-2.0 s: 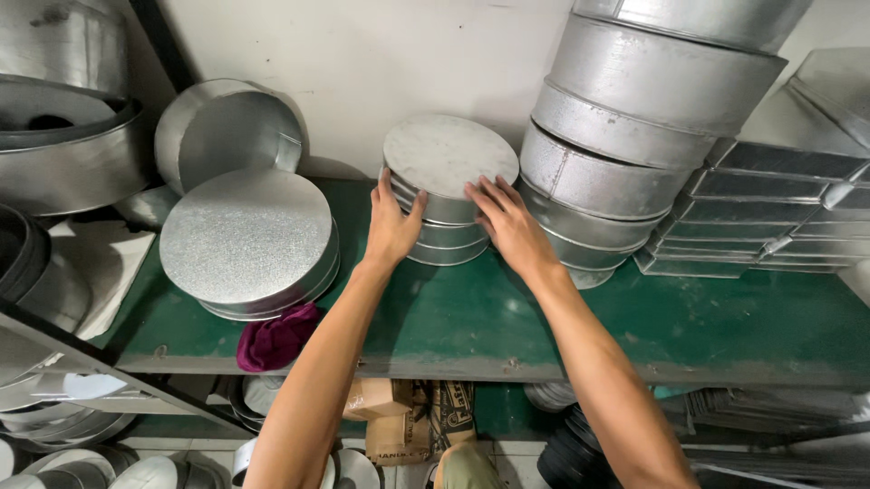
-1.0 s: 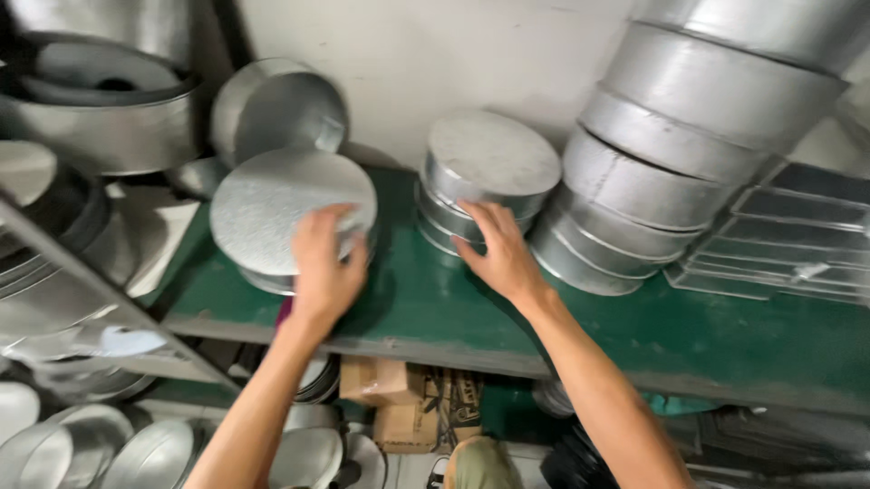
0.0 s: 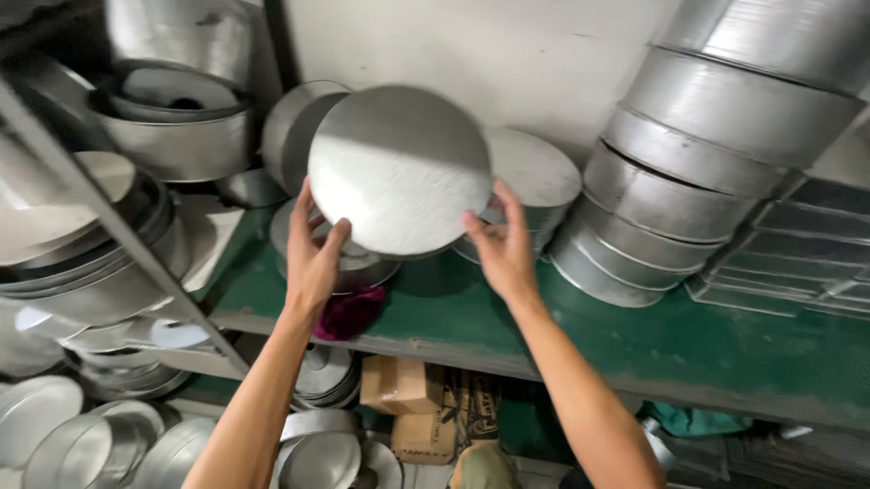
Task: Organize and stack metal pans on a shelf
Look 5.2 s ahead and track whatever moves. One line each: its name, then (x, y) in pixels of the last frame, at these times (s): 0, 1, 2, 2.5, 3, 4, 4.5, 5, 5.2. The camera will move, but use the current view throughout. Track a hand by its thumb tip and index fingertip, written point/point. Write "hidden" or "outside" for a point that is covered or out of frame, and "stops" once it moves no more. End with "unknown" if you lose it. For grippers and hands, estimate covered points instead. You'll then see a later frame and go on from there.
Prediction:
round metal pan with textured base: (400, 173) (527, 151) (509, 153) (539, 125) (526, 151) (523, 150) (524, 149) (522, 151) (529, 145)
round metal pan with dull base: (530, 177) (515, 209) (500, 224) (506, 186) (505, 210) (502, 206) (501, 206) (505, 211) (509, 213)
left hand: (350, 224)/(308, 181) (516, 223)/(453, 159) (524, 233)/(450, 186) (499, 242)/(518, 195) (504, 238)/(512, 203) (478, 254)/(475, 220) (497, 240)/(445, 196) (531, 245)/(452, 185) (531, 244)/(471, 175)
right hand: (468, 216)/(498, 185) (525, 214)/(540, 176) (523, 203)/(527, 163) (550, 187)/(574, 137) (540, 204)/(540, 160) (530, 215)/(538, 154) (523, 206)/(534, 161) (532, 203)/(534, 168) (534, 203)/(542, 163)

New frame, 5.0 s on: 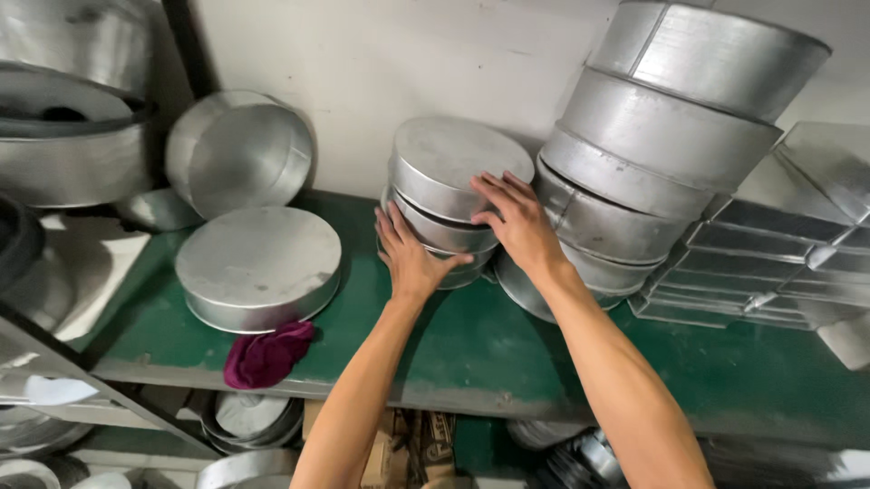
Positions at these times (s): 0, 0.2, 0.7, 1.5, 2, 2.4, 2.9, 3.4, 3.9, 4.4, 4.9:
round metal pan with textured base: (461, 167) (466, 161) (476, 130) (471, 143) (474, 134) (468, 154) (461, 145) (467, 143) (458, 163) stops
round metal pan with dull base: (446, 230) (450, 231) (445, 200) (451, 210) (438, 201) (441, 212) (436, 203) (443, 216) (442, 225) (445, 227) (449, 221)
left hand: (474, 264)/(390, 201) (475, 263)/(408, 192) (464, 251)/(459, 215) (461, 255)/(455, 218) (441, 229)/(426, 210) (441, 231)/(442, 220) (448, 256)/(374, 184) (453, 258)/(404, 191) (450, 256)/(385, 193) (463, 256)/(394, 192) (471, 246)/(407, 197)
right hand: (474, 221)/(474, 184) (475, 221)/(481, 180) (488, 195)/(501, 155) (481, 202)/(488, 166) (487, 198)/(495, 159) (477, 208)/(479, 173) (475, 201)/(480, 163) (477, 201)/(486, 164) (468, 214)/(470, 177) (461, 229)/(475, 179) (481, 221)/(488, 176)

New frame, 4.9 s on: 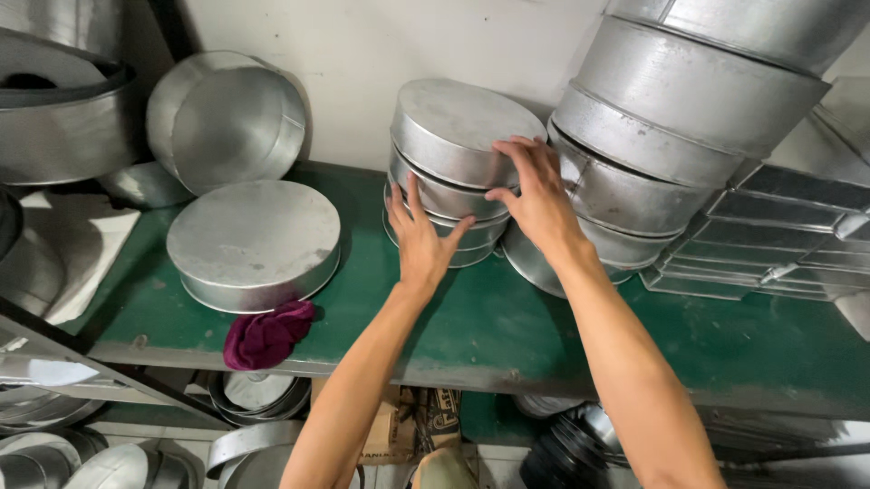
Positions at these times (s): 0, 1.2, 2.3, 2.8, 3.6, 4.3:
round metal pan with textured base: (468, 132) (466, 130) (468, 158) stops
round metal pan with stained base: (254, 243) (254, 243) (251, 217) (390, 100) (486, 81) (479, 100)
left hand: (475, 223)/(408, 172) (471, 230)/(397, 167) (196, 253)/(170, 240) (309, 115)/(275, 104) (482, 183)/(494, 155) (441, 207)/(447, 181)
right hand: (486, 196)/(494, 147) (468, 200)/(477, 139) (317, 233)/(345, 212) (452, 187)/(508, 99) (522, 147)/(515, 83) (507, 167)/(505, 96)

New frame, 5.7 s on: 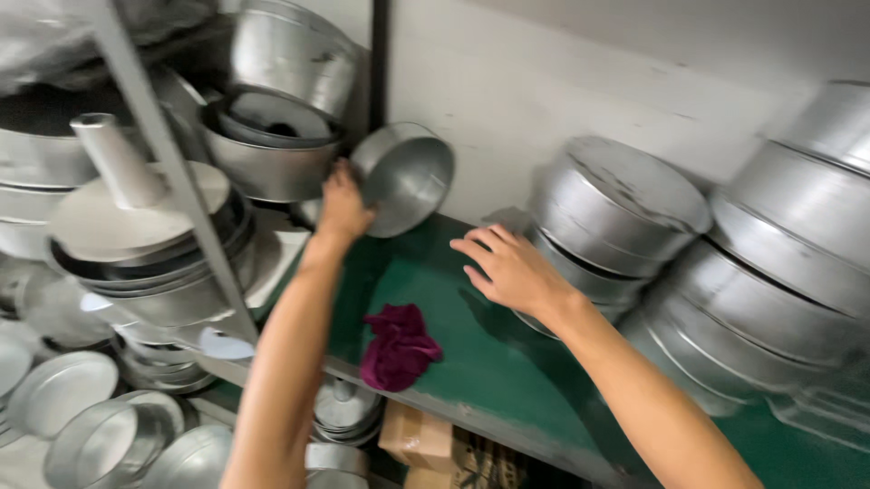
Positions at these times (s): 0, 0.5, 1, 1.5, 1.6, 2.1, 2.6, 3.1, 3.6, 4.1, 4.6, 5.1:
round metal pan with textured base: (605, 247) (605, 247) (605, 247) (605, 247) (605, 247) (605, 247) (617, 252) (623, 257) (619, 245) (601, 240) (603, 252) (596, 250)
round metal pan with stained base: (628, 204) (628, 204) (628, 204) (628, 204) (628, 204) (628, 204) (633, 220) (642, 223) (653, 220) (667, 222) stops
round smooth aluminium pan: (398, 179) (421, 201) (496, 93) (666, 158) (652, 161) (657, 164) (669, 159) (680, 148) (665, 164) (658, 150) (667, 143) (609, 239)
left hand: (379, 207)/(342, 163) (380, 235)/(379, 184) (445, 160)/(463, 120) (643, 196)/(622, 137) (644, 199)/(603, 141) (607, 187)/(601, 153) (612, 245)/(645, 212) (612, 235)/(628, 213) (602, 246)/(614, 202) (595, 291)/(520, 201) (576, 292)/(536, 203) (416, 213)/(451, 215)
right hand: (468, 268)/(456, 245) (449, 203)/(408, 161) (534, 177)/(525, 119) (672, 217)/(695, 163) (675, 220)/(687, 162) (659, 228)/(666, 177) (684, 219)/(696, 159) (677, 202)/(690, 136) (669, 216)/(674, 156) (671, 213)/(692, 149) (666, 227)/(701, 182) (623, 331)/(644, 308)

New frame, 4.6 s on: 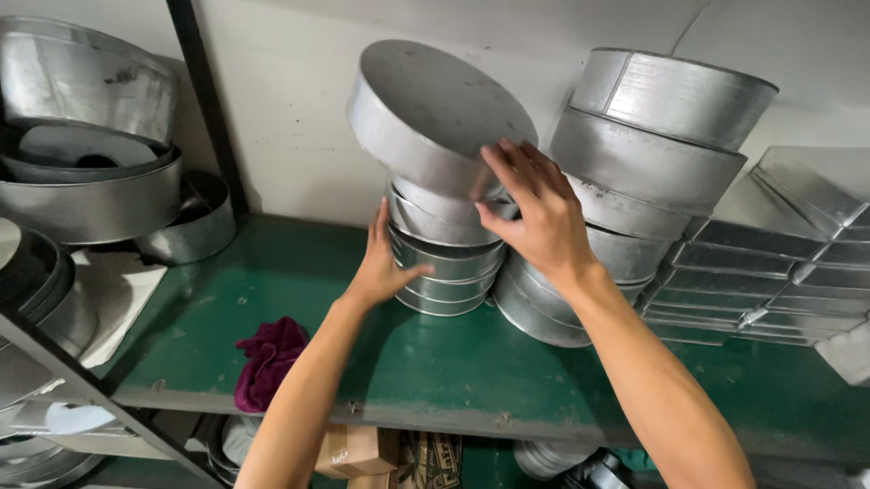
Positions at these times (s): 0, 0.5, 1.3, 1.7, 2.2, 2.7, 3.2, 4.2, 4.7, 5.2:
round metal pan with textured base: (443, 228) (435, 228) (421, 226) (421, 226) (423, 221) (433, 174) (456, 187) (470, 202) (437, 214) (443, 218)
round metal pan with stained base: (446, 201) (446, 201) (436, 179) (435, 177) (439, 178) (450, 135) (481, 141) (495, 149) (457, 178) (460, 178)
round smooth aluminium pan: (442, 120) (411, 215) (225, 270) (231, 283) stops
left hand: (437, 270)/(383, 193) (252, 226)/(304, 221) (171, 269)/(169, 283) (217, 292)/(150, 280) (409, 283)/(374, 228) (454, 312)/(430, 235) (451, 280)/(460, 239) (446, 289)/(452, 234) (437, 292)/(442, 250) (450, 242)/(413, 214)
right hand: (478, 195)/(484, 150) (459, 296)/(461, 272) (446, 239)/(431, 174) (450, 250)/(410, 199) (457, 218)/(410, 187) (493, 179)/(470, 144) (561, 194)/(531, 150) (568, 200)/(542, 167) (477, 231)/(445, 192) (474, 226)/(473, 169)

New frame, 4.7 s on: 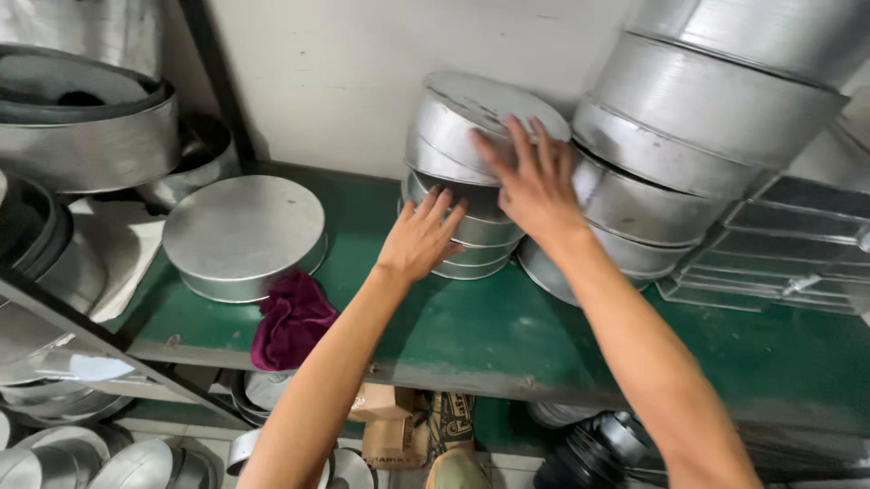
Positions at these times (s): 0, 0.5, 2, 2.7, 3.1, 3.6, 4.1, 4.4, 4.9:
round metal pan with textured base: (465, 162) (471, 166) (476, 185) (477, 174) (475, 176) (478, 163) (478, 163) (478, 163) (475, 155)
round metal pan with dull base: (465, 215) (483, 215) (473, 225) (484, 220) (475, 220) (474, 210) stops
left hand: (459, 248)/(466, 203) (476, 194)/(436, 161) (478, 231)/(493, 183) (492, 231)/(408, 146) (488, 239)/(411, 180) (444, 228)/(395, 193) (474, 234)/(403, 202) (447, 220)/(438, 194) (486, 244)/(470, 189)
right hand: (507, 182)/(474, 135) (505, 176)/(506, 108) (508, 174)/(501, 119) (510, 189)/(510, 114) (517, 185)/(555, 139) (509, 232)/(535, 219) (511, 228)/(534, 217) (522, 208)/(524, 133) (517, 180)/(512, 125)

